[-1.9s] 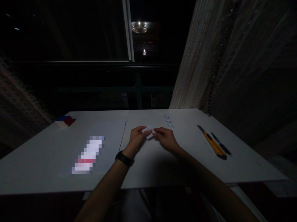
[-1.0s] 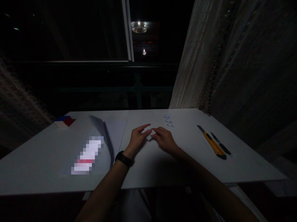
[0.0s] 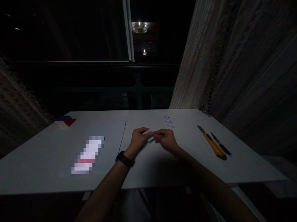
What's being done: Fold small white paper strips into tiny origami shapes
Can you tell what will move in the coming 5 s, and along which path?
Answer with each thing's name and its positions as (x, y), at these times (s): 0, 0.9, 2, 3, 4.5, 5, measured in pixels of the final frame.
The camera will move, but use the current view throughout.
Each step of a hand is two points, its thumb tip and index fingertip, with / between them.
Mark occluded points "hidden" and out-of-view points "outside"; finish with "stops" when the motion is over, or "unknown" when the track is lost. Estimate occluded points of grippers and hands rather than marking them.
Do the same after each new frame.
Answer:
small folded white paper: (150, 134) (150, 137) (150, 138) (150, 134) (154, 140) (154, 138)
left hand: (154, 134)/(152, 131) (154, 134)/(151, 132) (153, 132)/(152, 132) (151, 130)/(149, 129) (157, 137)/(153, 138) (154, 134)/(153, 136)

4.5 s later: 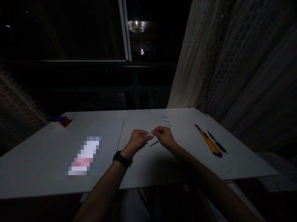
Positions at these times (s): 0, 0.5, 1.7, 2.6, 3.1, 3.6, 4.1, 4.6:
small folded white paper: (152, 139) (152, 137) (151, 134) (150, 136) (149, 134) (151, 134) (150, 134) (151, 131)
left hand: (154, 137)/(151, 138) (152, 134)/(151, 135) (148, 133)/(150, 130) (150, 132)/(149, 134) (149, 131)/(148, 132) (152, 135)/(149, 130) (149, 130)/(147, 130) (150, 132)/(149, 129)
right hand: (152, 132)/(153, 134) (153, 132)/(154, 134) (155, 134)/(151, 130) (151, 134)/(154, 137) (151, 136)/(150, 132) (153, 131)/(154, 136) (152, 133)/(152, 129) (153, 132)/(152, 127)

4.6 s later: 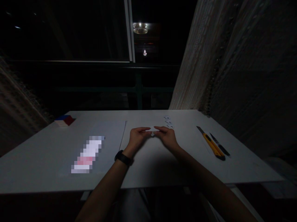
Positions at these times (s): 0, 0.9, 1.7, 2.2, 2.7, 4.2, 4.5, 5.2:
small folded white paper: (152, 131) (153, 134) (154, 134) (154, 132) (155, 131) (154, 139) (150, 133) (151, 137)
left hand: (152, 133)/(150, 129) (153, 132)/(151, 132) (153, 132)/(152, 132) (152, 131)/(151, 130) (152, 131)/(151, 129) (153, 133)/(152, 136) (148, 130)/(148, 129) (150, 132)/(150, 131)
right hand: (155, 132)/(154, 128) (154, 132)/(156, 137) (156, 130)/(158, 136) (152, 134)/(155, 138) (160, 125)/(156, 129) (155, 132)/(156, 133) (156, 133)/(154, 130) (156, 136)/(154, 132)

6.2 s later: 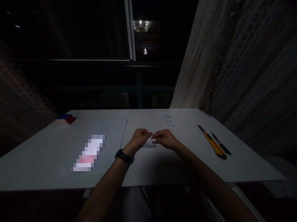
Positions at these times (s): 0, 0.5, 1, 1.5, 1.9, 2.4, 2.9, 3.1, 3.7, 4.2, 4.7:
left hand: (154, 133)/(150, 137) (154, 135)/(153, 136) (154, 136)/(154, 133) (154, 137)/(154, 133) (154, 137)/(153, 133) (154, 138)/(154, 133) (154, 138)/(154, 132) (154, 138)/(154, 132) (154, 138)/(154, 131) (156, 139)/(154, 132) (156, 139)/(155, 133)
right hand: (154, 141)/(152, 139) (153, 139)/(152, 137) (155, 136)/(154, 135) (154, 134)/(155, 135) (154, 133)/(155, 136) (153, 133)/(154, 135) (153, 133)/(156, 135) (153, 133)/(155, 134) (153, 133)/(156, 134) (152, 134)/(155, 134) (153, 134)/(157, 132)

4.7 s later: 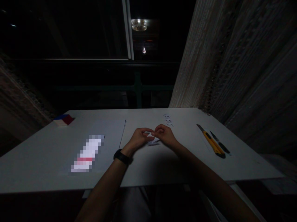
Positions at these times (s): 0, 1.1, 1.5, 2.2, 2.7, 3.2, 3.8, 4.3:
left hand: (155, 138)/(154, 133) (153, 132)/(152, 136) (153, 132)/(152, 135) (156, 134)/(155, 135) stops
right hand: (152, 134)/(156, 132) (153, 138)/(156, 132) (151, 140)/(154, 131) (153, 140)/(155, 131) (153, 141)/(153, 133) (154, 141)/(154, 133) (154, 141)/(154, 131) (152, 143)/(152, 130)

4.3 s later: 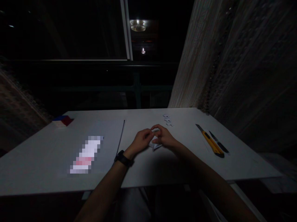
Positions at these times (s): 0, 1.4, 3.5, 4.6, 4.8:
left hand: (154, 134)/(153, 138) (153, 134)/(151, 140) (156, 143)/(152, 145) (156, 138)/(152, 141) (156, 137)/(152, 141)
right hand: (152, 143)/(152, 130) (154, 142)/(152, 133) (157, 141)/(157, 134) (154, 147)/(154, 136) (155, 146)/(154, 135)

